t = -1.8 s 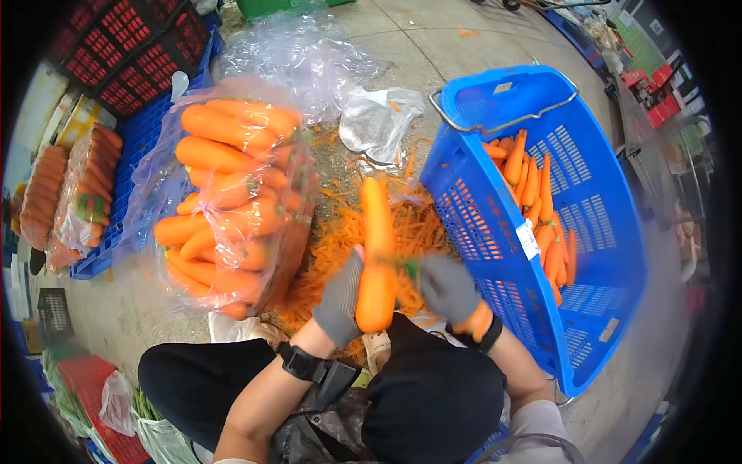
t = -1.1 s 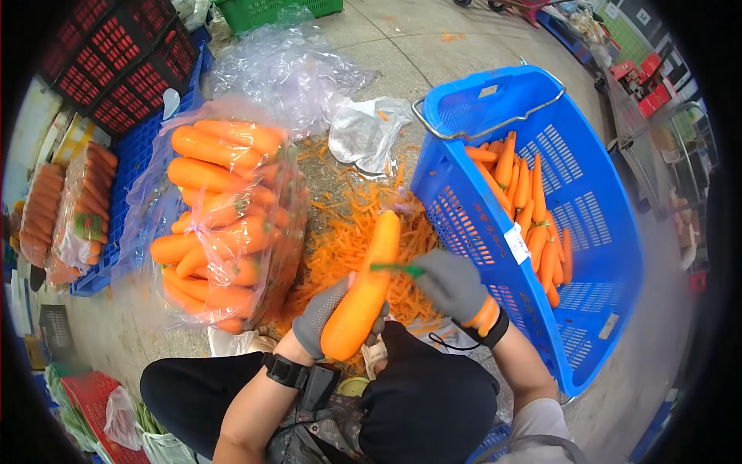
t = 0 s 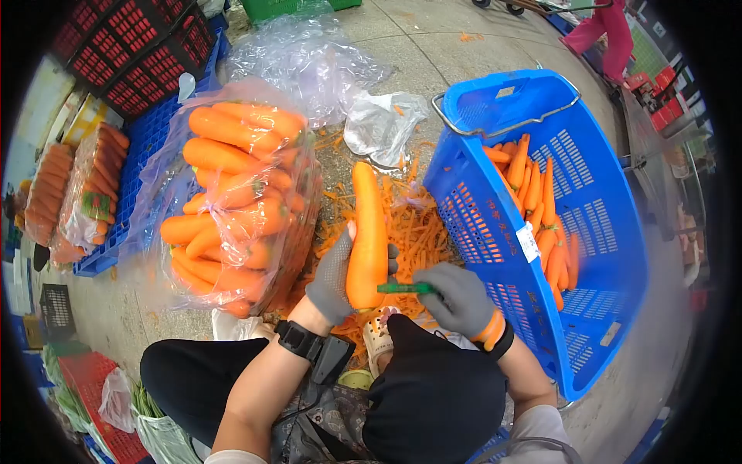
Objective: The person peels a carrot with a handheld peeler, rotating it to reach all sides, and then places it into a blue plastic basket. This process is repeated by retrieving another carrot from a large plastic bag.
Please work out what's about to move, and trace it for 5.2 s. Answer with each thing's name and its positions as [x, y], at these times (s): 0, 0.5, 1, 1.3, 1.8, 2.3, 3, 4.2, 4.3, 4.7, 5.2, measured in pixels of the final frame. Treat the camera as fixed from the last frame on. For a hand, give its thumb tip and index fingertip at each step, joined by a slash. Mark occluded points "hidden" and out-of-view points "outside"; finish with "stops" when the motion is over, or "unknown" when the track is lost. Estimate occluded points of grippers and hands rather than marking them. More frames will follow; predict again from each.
green handheld peeler: [403, 288] [420, 180] [371, 304] [428, 180] [390, 266] [381, 310] [405, 212] [383, 281] [402, 206] [404, 206] [374, 286]
large carrot: [369, 238] [378, 254] [364, 243] [370, 265] [369, 265] [365, 249] [376, 276] [373, 257] [375, 272] [370, 271] [357, 250]
left hand: [347, 223]/[384, 228] [353, 237]/[387, 248] [344, 236]/[374, 247] [350, 249]/[389, 259] [352, 248]/[387, 254] [338, 229]/[377, 242] [364, 255]/[392, 268] [344, 243]/[379, 258] [351, 248]/[384, 264] [351, 248]/[384, 264] [337, 231]/[371, 249]
right hand: [427, 287]/[423, 268] [426, 224]/[429, 206] [395, 296]/[387, 279] [433, 217]/[430, 205] [413, 265]/[409, 249] [404, 311]/[397, 294] [425, 234]/[424, 221] [405, 283]/[403, 267] [417, 235]/[419, 219] [417, 238]/[420, 225] [403, 287]/[399, 267]

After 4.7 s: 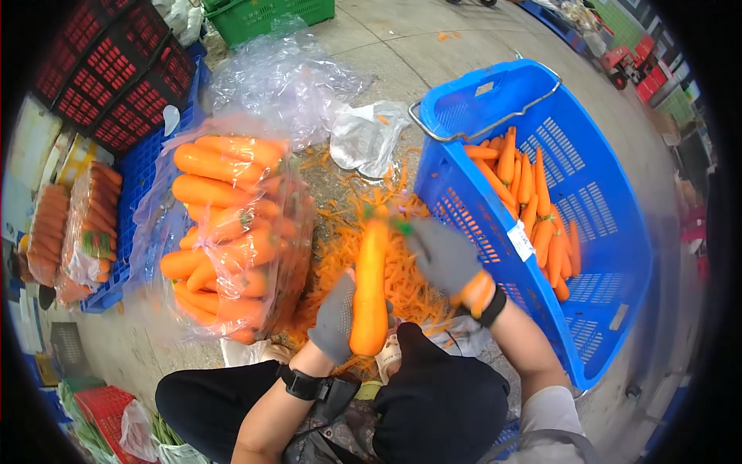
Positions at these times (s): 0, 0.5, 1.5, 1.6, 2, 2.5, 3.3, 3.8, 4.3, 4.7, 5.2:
green handheld peeler: [391, 220] [370, 303] [400, 266] [403, 263] [412, 251] [417, 250] [419, 311] [393, 305] [377, 330] [409, 197] [418, 193]
large carrot: [370, 284] [355, 265] [431, 243] [538, 187] [545, 243] stops
tapered carrot: [212, 193] [212, 193] [212, 193] [212, 193] [212, 190] [170, 207] [403, 254] [367, 263] [367, 269] [365, 283] [371, 285]
left hand: [342, 269]/[377, 280] [327, 254]/[363, 267] [417, 238]/[443, 242] [478, 215]/[484, 214] [182, 196]/[177, 170] [143, 241]/[133, 200] [385, 255]/[417, 262] [350, 256]/[384, 264] [345, 267]/[375, 274] [341, 284]/[372, 285] [346, 285]/[382, 291]
right hand: [407, 251]/[408, 237] [398, 301]/[392, 282] [437, 256]/[438, 256] [430, 263]/[429, 260] [424, 276]/[424, 272] [420, 282]/[419, 277] [445, 319]/[439, 303] [421, 306]/[417, 290] [406, 330]/[398, 316] [420, 233]/[421, 221] [427, 239]/[425, 221]

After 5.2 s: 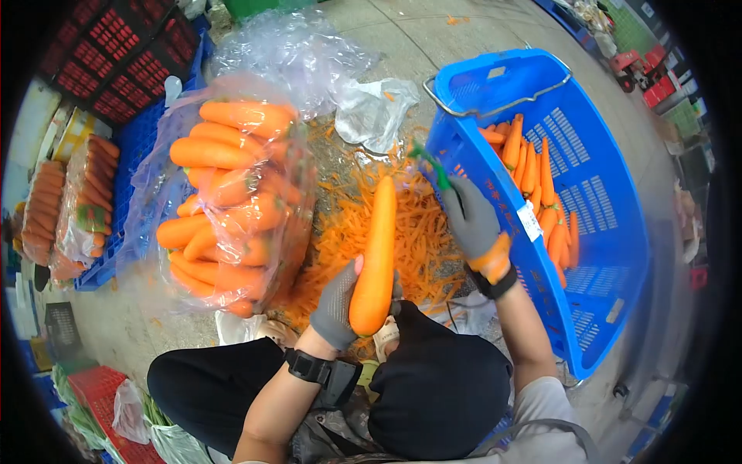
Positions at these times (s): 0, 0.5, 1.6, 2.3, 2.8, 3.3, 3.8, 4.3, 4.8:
green handheld peeler: [431, 165] [399, 194] [379, 281] [392, 213] [382, 294] [392, 273] [415, 204] [411, 173] [391, 189]
tapered carrot: [377, 258] [380, 262] [367, 253] [353, 253] [358, 248] [361, 249] [367, 256] [375, 264] [379, 267]
left hand: [355, 255]/[390, 263] [356, 252]/[388, 260] [343, 245]/[378, 254] [327, 238]/[363, 248] [336, 241]/[371, 248] [340, 241]/[375, 250] [344, 245]/[380, 256] [348, 248]/[383, 256] [353, 251]/[387, 261]
right hand: [439, 211]/[437, 194] [422, 222]/[420, 207] [407, 281]/[400, 266] [409, 253]/[406, 236] [416, 277]/[411, 262] [421, 269]/[416, 255] [427, 240]/[423, 222] [424, 205]/[423, 194] [414, 221]/[411, 208]

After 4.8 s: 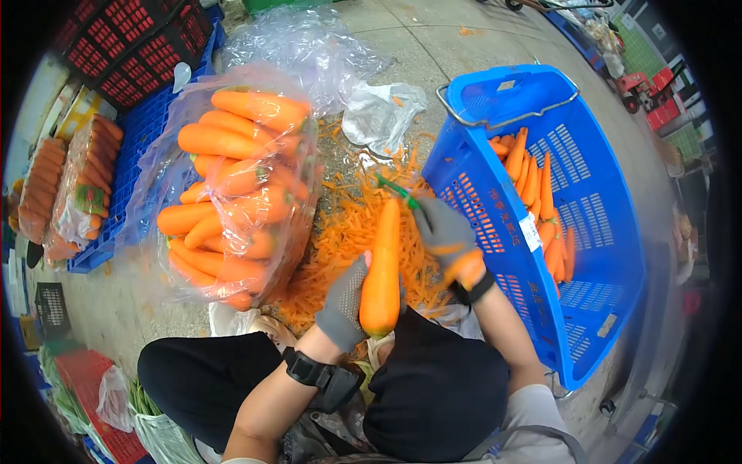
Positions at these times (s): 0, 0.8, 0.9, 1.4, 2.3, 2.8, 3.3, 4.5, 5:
green handheld peeler: [398, 191] [397, 252] [377, 296] [381, 305] [416, 175] [414, 191] [402, 186] [424, 200] [420, 222]
tapered carrot: [383, 268] [361, 247] [365, 247] [365, 247] [388, 261] [387, 262] [381, 258] [518, 188] [537, 216]
left hand: [359, 250]/[391, 263] [340, 238]/[373, 245] [339, 236]/[372, 245] [341, 236]/[375, 247] [370, 255]/[395, 263] [361, 255]/[396, 268] [367, 252]/[397, 266] [523, 242]/[514, 180] [202, 156]/[215, 123]
right hand: [418, 225]/[416, 212] [419, 269]/[415, 254] [408, 298]/[403, 280] [411, 299]/[403, 283] [434, 209]/[432, 194] [430, 211]/[431, 199] [421, 212]/[421, 196] [468, 221]/[459, 208] [431, 247]/[430, 240]

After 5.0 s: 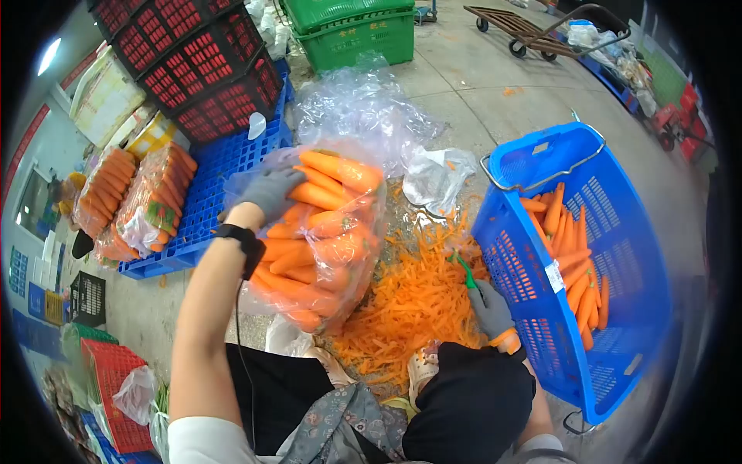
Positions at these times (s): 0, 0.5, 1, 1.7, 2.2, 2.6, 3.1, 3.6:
green handheld peeler: [465, 270] [454, 306] [494, 226] [471, 249] [463, 288] [433, 279] [436, 316] [440, 294]
thick carrot: [313, 195] [416, 241] [454, 298] [433, 290] [432, 282] stops
left hand: [291, 202]/[303, 177] [407, 248]/[424, 248] [435, 294]/[458, 303] [426, 280]/[443, 289] [415, 275]/[438, 284] [406, 277]/[425, 281] [411, 275]/[433, 283] [414, 276]/[435, 285]
right hand: [473, 291]/[473, 286] [469, 315]/[464, 296] [505, 254]/[501, 246] [489, 264]/[486, 258] [474, 303]/[471, 292] [455, 287]/[453, 277] [460, 321]/[452, 309] [456, 303]/[452, 288]

